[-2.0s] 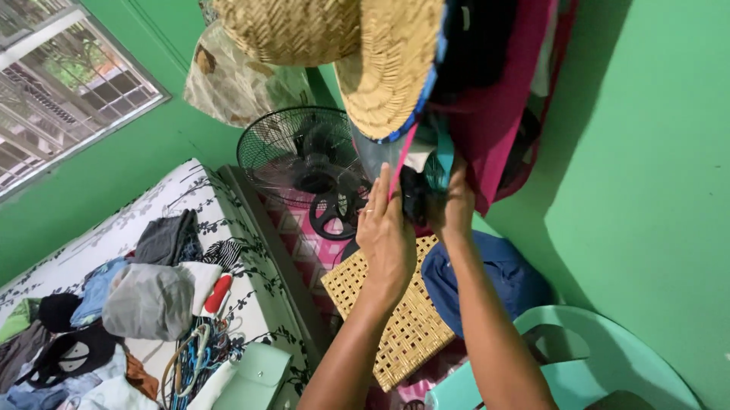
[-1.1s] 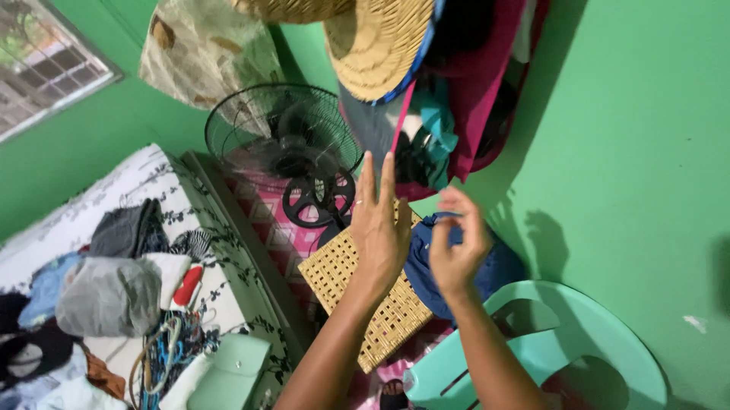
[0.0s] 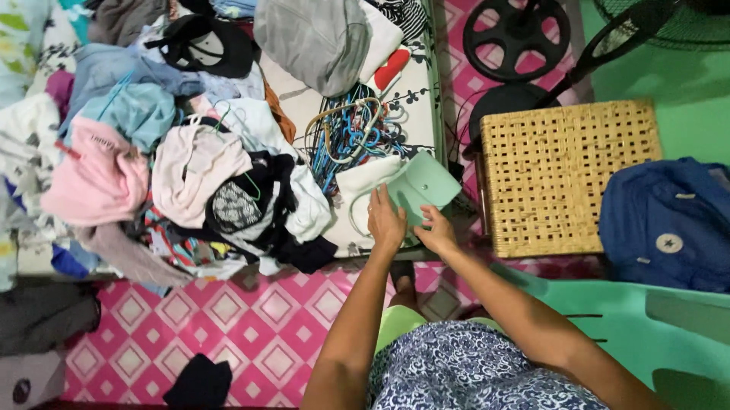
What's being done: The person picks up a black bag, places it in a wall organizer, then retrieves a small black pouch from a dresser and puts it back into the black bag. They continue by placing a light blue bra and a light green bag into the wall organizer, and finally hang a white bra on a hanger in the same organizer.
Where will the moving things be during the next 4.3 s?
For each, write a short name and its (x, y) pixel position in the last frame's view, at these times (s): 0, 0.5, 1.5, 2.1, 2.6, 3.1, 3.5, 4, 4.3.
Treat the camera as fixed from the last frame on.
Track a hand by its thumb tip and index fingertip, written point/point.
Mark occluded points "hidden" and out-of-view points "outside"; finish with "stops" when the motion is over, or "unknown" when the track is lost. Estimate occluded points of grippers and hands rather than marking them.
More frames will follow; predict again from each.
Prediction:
mint green handbag: (422, 188) (421, 192) (428, 220) (551, 235) (706, 257) outside outside outside outside
left hand: (401, 210)/(382, 182) (394, 198)/(387, 185) (403, 213)/(427, 168) (550, 226)/(581, 168) outside outside outside outside outside
right hand: (413, 229)/(419, 206) (424, 215)/(433, 215) (479, 232)/(485, 198) (543, 270)/(556, 246) outside outside outside outside outside

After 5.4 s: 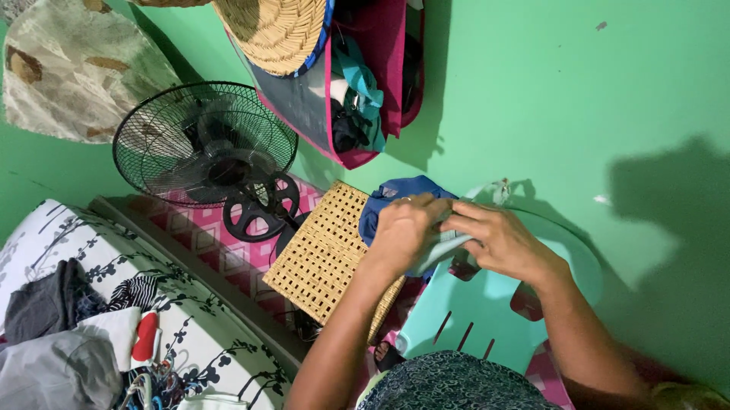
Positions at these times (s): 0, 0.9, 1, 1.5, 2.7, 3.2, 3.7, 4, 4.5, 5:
mint green handbag: (443, 237) (450, 251) (452, 255) (517, 169) (477, 115) (462, 43) (388, 89) (400, 92) (431, 102) (431, 102)
left hand: (442, 232)/(443, 209) (452, 259)/(473, 235) (461, 262)/(496, 236) (381, 129)/(369, 106) (345, 145)/(334, 91) (352, 150)/(342, 82) (359, 143)/(358, 84) (356, 151)/(348, 85) (377, 148)/(370, 90) (312, 247)/(258, 215)
right hand: (465, 251)/(448, 229) (464, 269)/(465, 222) (465, 274)/(465, 257) (498, 212)/(509, 204) (447, 169)/(450, 163) (423, 97)/(424, 78) (358, 128)/(363, 108) (366, 149)/(400, 92) (401, 170)/(445, 118) (349, 261)/(355, 211)

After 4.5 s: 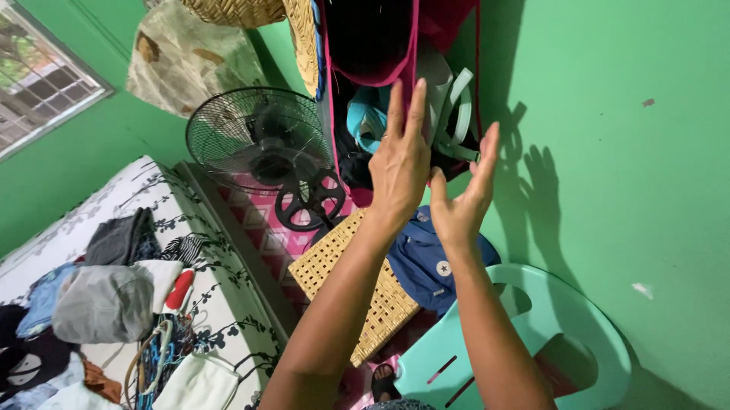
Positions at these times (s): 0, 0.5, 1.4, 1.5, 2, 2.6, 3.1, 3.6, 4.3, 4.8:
green wire hanger: hidden hidden (158, 383) (158, 383) (158, 383) (158, 383) (138, 381) (107, 390) (100, 395) (102, 387)
black and white patterned bra: hidden outside outside outside outside outside outside outside (106, 390) (75, 393)
left hand: (417, 144)/(417, 84) (326, 226)/(277, 188) outside outside outside outside/(78, 404) (51, 407)/(54, 399) (16, 407)/(27, 404) (9, 408)/(22, 406) outside
right hand: (437, 171)/(496, 126) (362, 247)/(380, 201) outside/(198, 407) outside outside/(180, 401) (138, 379)/(154, 379) (76, 398)/(90, 393) (104, 364)/(107, 346) (140, 349)/(135, 339) (100, 365)/(90, 359)

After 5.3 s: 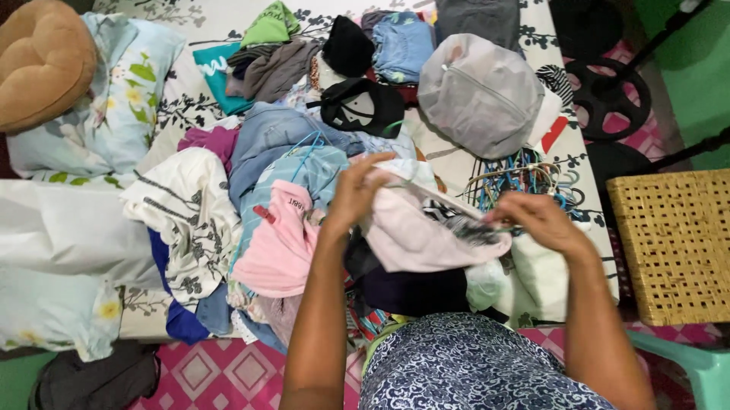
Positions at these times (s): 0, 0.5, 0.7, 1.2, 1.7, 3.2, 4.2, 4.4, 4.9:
green wire hanger: (416, 188) (425, 117) (413, 117) (406, 115) (410, 114) (481, 119) (492, 168) (487, 168) (471, 203)
pale pink garment: (422, 233) (423, 204) (419, 202) (414, 215) stops
black and white patterned bra: (456, 222) (407, 179) (397, 175) (421, 182) (424, 187) (330, 208) stops
thin white and tan belt: (513, 180) (513, 180) (513, 180) (513, 180) (513, 180) (513, 180) (513, 182) (541, 175) (599, 149)
left hand: (390, 178)/(390, 157) (391, 178)/(377, 167) (408, 175)/(387, 161) (428, 184)/(407, 168) (428, 193)/(409, 180) (468, 191)/(419, 152) (514, 204)/(475, 179) (510, 203)/(470, 180) (478, 226)/(450, 200)
right hand: (501, 207)/(491, 218) (503, 176)/(492, 185) (490, 171)/(476, 178) (480, 168)/(464, 172) (474, 166)/(460, 176) (491, 194)/(482, 194) (549, 224)/(544, 219) (586, 193)/(572, 194) (641, 178)/(634, 175)

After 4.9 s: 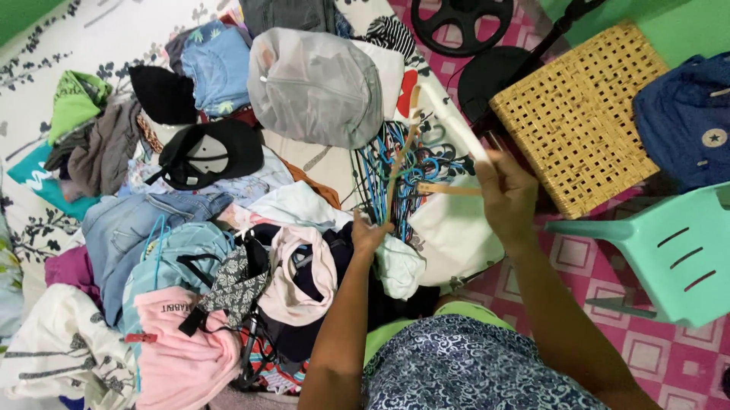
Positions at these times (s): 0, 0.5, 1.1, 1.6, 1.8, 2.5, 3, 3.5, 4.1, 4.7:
green wire hanger: (376, 205) (384, 199) (382, 220) stops
thin white and tan belt: (439, 137) (502, 135) (473, 180) (522, 231) (460, 184) (593, 225) (714, 257) outside outside outside
left hand: (391, 227)/(357, 210) (427, 181)/(427, 172) (450, 210)/(451, 188) (507, 258)/(526, 233) (507, 201)/(494, 110) (570, 206)/(621, 181) (633, 190)/(636, 188) (666, 267)/(666, 208) outside (691, 257)/(704, 235)
right hand: (479, 163)/(474, 159) (553, 184)/(537, 175) (470, 182)/(457, 178) (460, 220)/(459, 203) (445, 263)/(441, 254) (597, 272)/(575, 253) outside outside outside outside

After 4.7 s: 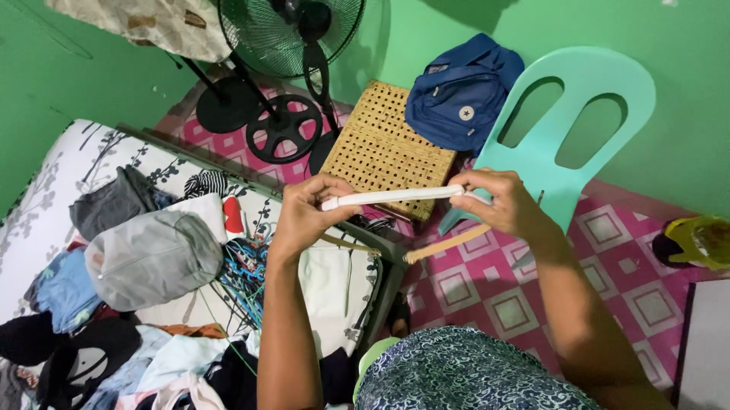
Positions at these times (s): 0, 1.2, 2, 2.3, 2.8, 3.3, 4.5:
thin white and tan belt: (394, 197) (418, 177) (454, 157) (424, 108) (474, 108) (526, 36) outside
left hand: (357, 210)/(351, 191) (426, 184)/(433, 159) (440, 137)/(465, 161) (441, 101)/(451, 102) (477, 108)/(479, 121) (524, 5)/(533, 31) outside
right hand: (455, 205)/(452, 189) (453, 209)/(441, 196) (473, 164)/(464, 154) (444, 193)/(443, 185) (507, 109)/(493, 100) (546, 31)/(523, 32) outside

